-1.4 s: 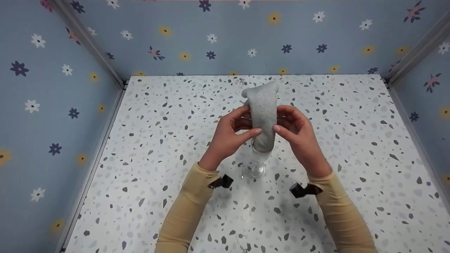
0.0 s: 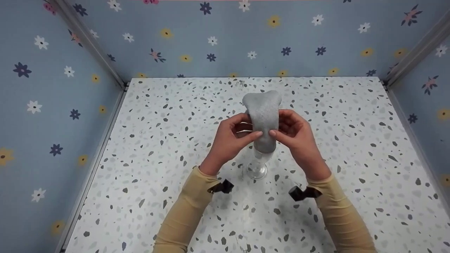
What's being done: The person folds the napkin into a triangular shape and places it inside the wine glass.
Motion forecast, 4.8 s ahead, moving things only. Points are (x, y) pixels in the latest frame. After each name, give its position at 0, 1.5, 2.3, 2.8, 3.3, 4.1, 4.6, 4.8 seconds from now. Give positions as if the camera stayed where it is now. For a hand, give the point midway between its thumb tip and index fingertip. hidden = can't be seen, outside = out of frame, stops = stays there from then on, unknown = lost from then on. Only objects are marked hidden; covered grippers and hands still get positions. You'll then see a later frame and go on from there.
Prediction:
grey cloth napkin: (264, 122) (264, 124) (262, 127) (262, 128) (262, 128) (263, 127) (264, 130) (265, 133)
right hand: (266, 120) (267, 122) (264, 127) (264, 130) (267, 122) (265, 125) (266, 127) (266, 130)

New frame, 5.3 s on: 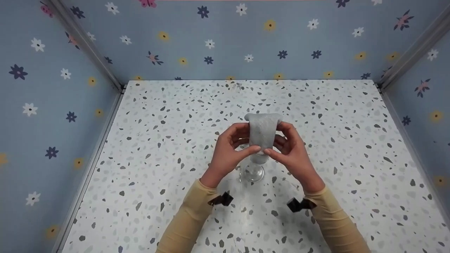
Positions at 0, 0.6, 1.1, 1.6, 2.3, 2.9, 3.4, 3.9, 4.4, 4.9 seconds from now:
grey cloth napkin: (262, 135) (260, 133) (259, 114) (260, 108) (261, 110) (261, 109) (261, 105) (261, 100) (261, 102) (264, 97)
clear wine glass: (257, 161) (257, 159) (256, 139) (256, 134) stops
left hand: (250, 134) (249, 132) (248, 113) (251, 107) stops
right hand: (264, 134) (264, 135) (262, 116) (263, 108) (280, 88) (276, 82) (269, 76) (266, 75) (264, 81) (267, 84)

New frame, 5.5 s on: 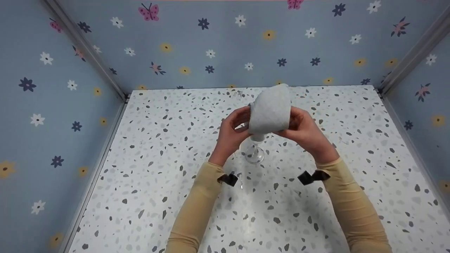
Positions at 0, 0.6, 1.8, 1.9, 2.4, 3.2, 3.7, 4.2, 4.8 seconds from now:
grey cloth napkin: (269, 113) (267, 144) (261, 138) (261, 138) (262, 134) (264, 129) stops
left hand: (248, 115) (247, 115) (240, 104) (243, 105) (242, 115) (245, 126) (246, 123) stops
right hand: (268, 119) (266, 147) (267, 129) (266, 129) (268, 127) (270, 113) (276, 121) (269, 123) (269, 121)

